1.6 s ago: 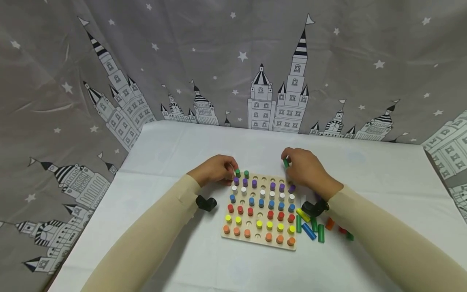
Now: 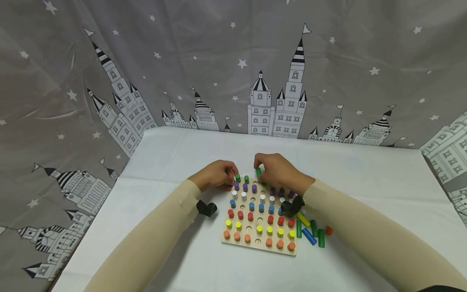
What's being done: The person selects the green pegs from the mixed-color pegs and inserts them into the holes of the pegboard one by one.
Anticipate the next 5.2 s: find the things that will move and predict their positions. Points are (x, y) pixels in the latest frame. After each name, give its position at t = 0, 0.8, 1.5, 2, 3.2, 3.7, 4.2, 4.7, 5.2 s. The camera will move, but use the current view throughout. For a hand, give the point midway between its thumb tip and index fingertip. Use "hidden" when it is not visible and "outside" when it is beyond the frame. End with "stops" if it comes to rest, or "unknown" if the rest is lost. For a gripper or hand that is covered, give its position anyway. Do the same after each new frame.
green peg: (314, 228) (314, 228) (314, 228) (314, 228) (314, 228) (312, 212) (310, 196) stops
right hand: (249, 173) (245, 175) (246, 178) (270, 165) (303, 215) (302, 213) (298, 196) (296, 196) (295, 192)

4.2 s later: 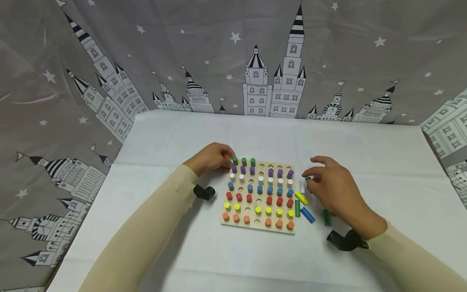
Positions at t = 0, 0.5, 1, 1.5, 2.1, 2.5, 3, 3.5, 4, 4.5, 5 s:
green peg: (308, 179) (305, 179) (305, 180) (301, 178) (290, 169) (282, 165) (265, 163) stops
right hand: (296, 179) (294, 179) (293, 175) (290, 171) (283, 168) (276, 162) (257, 156) (252, 158) (295, 189) (312, 216) (309, 215)

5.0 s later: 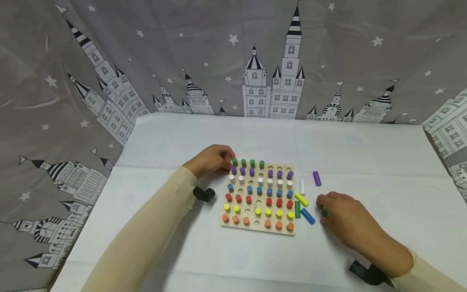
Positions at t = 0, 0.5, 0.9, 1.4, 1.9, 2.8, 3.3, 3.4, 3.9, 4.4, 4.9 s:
green peg: (325, 212) (319, 212) (325, 191) (323, 183) (315, 169) (287, 162) (278, 159) (277, 159) (273, 158) (271, 161) (270, 166)
right hand: (309, 215) (307, 212) (310, 192) (308, 184) (300, 171) (276, 161) (266, 157) (266, 158) (263, 159) (260, 162) (260, 167)

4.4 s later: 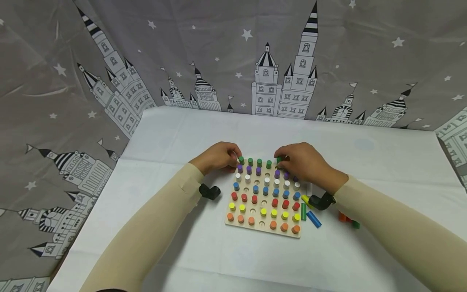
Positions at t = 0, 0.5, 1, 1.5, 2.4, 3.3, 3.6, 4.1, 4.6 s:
green peg: (304, 212) (304, 212) (304, 212) (304, 212) (307, 208) (307, 202) (309, 197) (312, 190) (314, 182)
right hand: (268, 161) (267, 167) (295, 182) (302, 207) (294, 208) (297, 200) (297, 197) (300, 190) (301, 181)

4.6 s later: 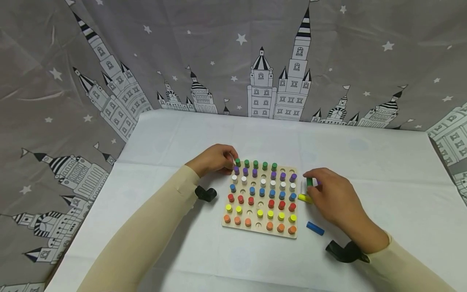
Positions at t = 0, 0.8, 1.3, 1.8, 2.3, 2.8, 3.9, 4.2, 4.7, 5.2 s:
green peg: (309, 183) (300, 162) (292, 156) (288, 157) (285, 159) (282, 162) (282, 168) stops
right hand: (296, 182) (288, 162) (280, 155) (276, 158) (274, 159) (270, 163) (273, 170) (278, 160) (335, 171) (345, 200)

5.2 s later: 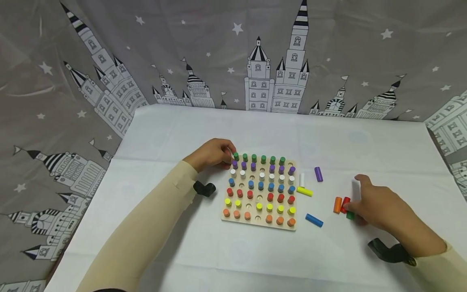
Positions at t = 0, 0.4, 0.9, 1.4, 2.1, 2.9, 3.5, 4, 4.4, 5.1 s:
green peg: (351, 214) (353, 211) (360, 201) (359, 190) (345, 170) (307, 158) (292, 157) (288, 164) (288, 167) (288, 161)
right hand: (343, 192) (342, 197) (352, 193) (350, 193) (332, 172) (294, 158) (281, 157) (283, 157) (281, 159) (278, 158)

